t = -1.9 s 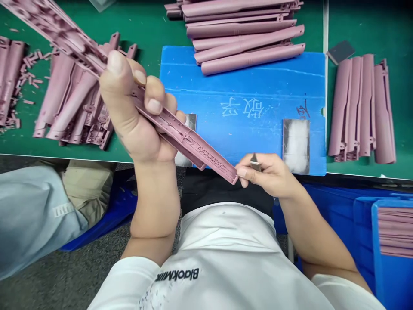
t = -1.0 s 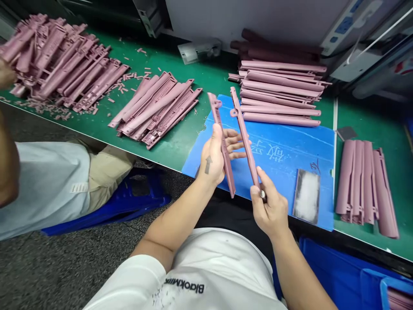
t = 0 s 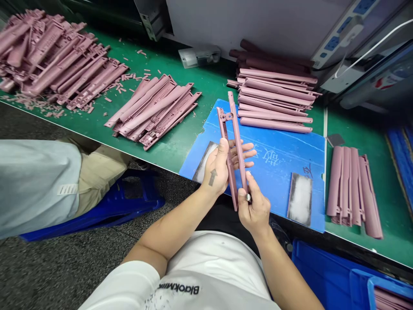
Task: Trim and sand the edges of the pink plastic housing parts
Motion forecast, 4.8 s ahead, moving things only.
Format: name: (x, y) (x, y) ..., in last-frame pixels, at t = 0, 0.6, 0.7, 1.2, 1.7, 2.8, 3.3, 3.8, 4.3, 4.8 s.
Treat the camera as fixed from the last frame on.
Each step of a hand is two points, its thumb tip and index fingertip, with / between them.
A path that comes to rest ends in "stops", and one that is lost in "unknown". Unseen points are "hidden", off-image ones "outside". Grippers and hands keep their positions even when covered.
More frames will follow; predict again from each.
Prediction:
small metal trimming knife: (248, 197) (245, 197) (246, 205) (304, 214) (354, 181) (294, 135) (304, 150) (323, 176) (292, 178) (294, 178)
pink housing half with rounded hinge end: (238, 145) (244, 146) (235, 155) (289, 160) hidden hidden hidden hidden outside outside
pink ribbed housing half: (228, 158) (235, 154) (228, 163) (287, 162) hidden hidden hidden hidden (407, 212) (407, 212)
pink housing half with rounded hinge end: hidden hidden hidden hidden hidden hidden hidden (282, 201) (231, 175) (229, 168)
pink ribbed housing half: hidden hidden hidden hidden hidden hidden hidden (322, 178) (294, 202) (288, 183)
left hand: (224, 134)/(243, 142) (222, 134)/(242, 136) (210, 124)/(234, 128) (242, 140)/(243, 135) (251, 156)/(248, 149) (278, 107)/(281, 83) (285, 142)/(284, 129) (307, 176)/(312, 167) (250, 171)/(242, 174) (242, 163)/(239, 164)
right hand: (241, 191)/(245, 171) (235, 193)/(240, 173) (235, 198)/(235, 179) (294, 206)/(294, 209) (342, 176)/(346, 177) (281, 135)/(287, 139) unknown

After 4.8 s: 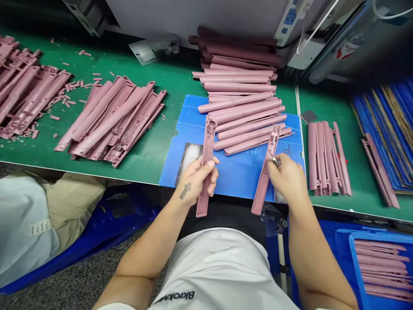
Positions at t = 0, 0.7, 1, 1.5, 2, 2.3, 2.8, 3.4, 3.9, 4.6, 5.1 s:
small metal trimming knife: (275, 161) (264, 157) (258, 126) (248, 165) (265, 143) (244, 181) (221, 187) (220, 186) (221, 184) stops
pink housing half with rounded hinge end: (206, 168) (211, 167) (210, 168) (203, 160) (175, 131) (164, 133) (178, 142) (186, 143) (191, 142) (196, 141) (188, 135)
pink ribbed housing half: (266, 170) (254, 164) (254, 140) (234, 168) (252, 153) (254, 150) (260, 152) stops
left hand: (217, 160)/(217, 161) (221, 167)/(220, 168) (221, 168)/(219, 169) (215, 161)/(215, 159) (200, 132)/(197, 145) (194, 132)/(191, 156) (213, 139)/(202, 165) (218, 140)/(212, 168) (223, 138)/(213, 165) (225, 138)/(214, 163) (200, 131)/(207, 158)
right hand: (267, 157)/(267, 160) (257, 154)/(258, 163) (253, 129)/(253, 134) (236, 163)/(240, 171) (258, 140)/(262, 143) (244, 180)/(248, 174) (225, 191)/(224, 187) (225, 188)/(225, 185) (225, 186)/(225, 184) (225, 185)/(224, 180) (226, 185)/(224, 179)

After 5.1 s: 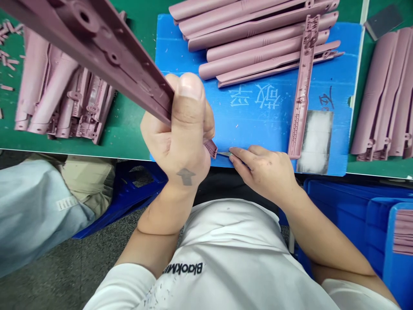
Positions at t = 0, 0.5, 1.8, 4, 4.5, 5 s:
small metal trimming knife: (226, 154) (228, 151) (245, 162) (234, 163) (234, 157) (253, 155)
pink housing half with rounded hinge end: (123, 62) (120, 61) (153, 68) hidden hidden (126, 100)
pink ribbed housing half: (303, 87) (303, 87) (169, 112) hidden hidden (143, 109)
left hand: (153, 51)/(188, 119) (155, 69)/(189, 119) (160, 41)/(187, 60) unknown
right hand: (232, 157)/(230, 150) (236, 155)/(235, 146) (237, 163)/(232, 158) (240, 164)/(237, 157) (240, 160)/(239, 154) (245, 159)/(243, 154)

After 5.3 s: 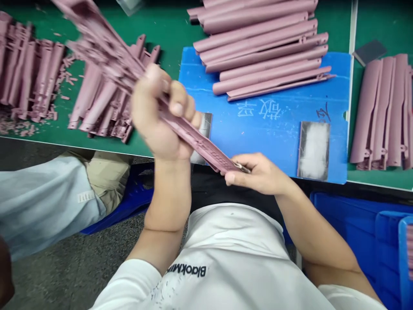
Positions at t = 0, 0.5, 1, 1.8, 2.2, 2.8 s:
small metal trimming knife: (241, 166) (256, 169) (246, 167) (245, 180) (239, 188) hidden
pink housing half with rounded hinge end: (142, 82) (207, 106) (201, 104) (180, 106) hidden outside
pink ribbed housing half: hidden (167, 117) (181, 128) (172, 124) hidden outside
left hand: (131, 62)/(167, 89) (163, 83)/(201, 96) (179, 90)/(214, 96) (156, 83)/(202, 82) (179, 65)/(209, 76) (243, 124)/(238, 107)
right hand: (223, 176)/(227, 178) (245, 164)/(242, 144) (237, 161)/(235, 138) (231, 173)/(230, 156) (234, 181)/(239, 173) outside

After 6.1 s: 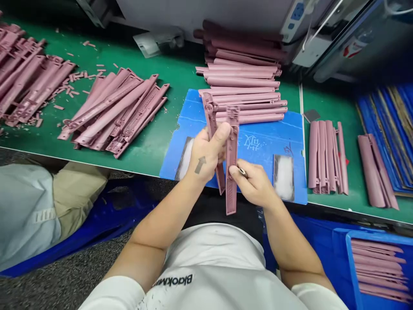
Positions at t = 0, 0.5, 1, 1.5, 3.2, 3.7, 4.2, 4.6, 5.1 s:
small metal trimming knife: (241, 171) (248, 173) (236, 185) (236, 183) (236, 179) (252, 177) (248, 168) (255, 161) (216, 182)
pink housing half with rounded hinge end: (214, 142) (168, 105) (189, 128) (198, 127) hidden hidden (176, 109) (172, 119) (163, 129)
pink ribbed housing half: (232, 160) (204, 125) (217, 121) (229, 117) hidden hidden (215, 121) (237, 143) (237, 146)
left hand: (230, 120)/(224, 135) (222, 111)/(210, 108) (240, 122)/(232, 144) (250, 125)/(250, 142) unknown
right hand: (229, 169)/(240, 179) (242, 172)/(241, 172) (240, 189)/(239, 187) (242, 186)/(239, 184) (241, 182)/(240, 179) (243, 180)/(242, 172) (233, 170)/(236, 163) (244, 167)/(255, 159) (218, 184)/(220, 182)

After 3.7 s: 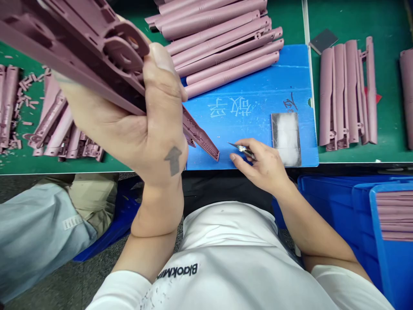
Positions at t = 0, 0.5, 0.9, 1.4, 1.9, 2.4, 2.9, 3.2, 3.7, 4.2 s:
small metal trimming knife: (244, 150) (237, 140) (248, 129) (206, 163) (204, 162) (204, 160) (204, 158) (205, 158) (205, 157) (211, 162)
pink housing half with rounded hinge end: hidden (70, 77) (60, 96) (60, 116) (75, 108) (82, 103) (87, 98) (83, 98) (79, 98) (57, 136)
pink ribbed housing half: hidden (159, 84) (212, 110) (206, 114) stops
right hand: (233, 156)/(233, 146) (218, 147)/(223, 138) (234, 139)/(248, 126) (207, 165)/(213, 162) (207, 165)/(213, 162) (207, 160)/(214, 158) (207, 159)/(214, 157) (208, 160)/(215, 159) (209, 158)/(215, 155) (203, 164)/(201, 167)

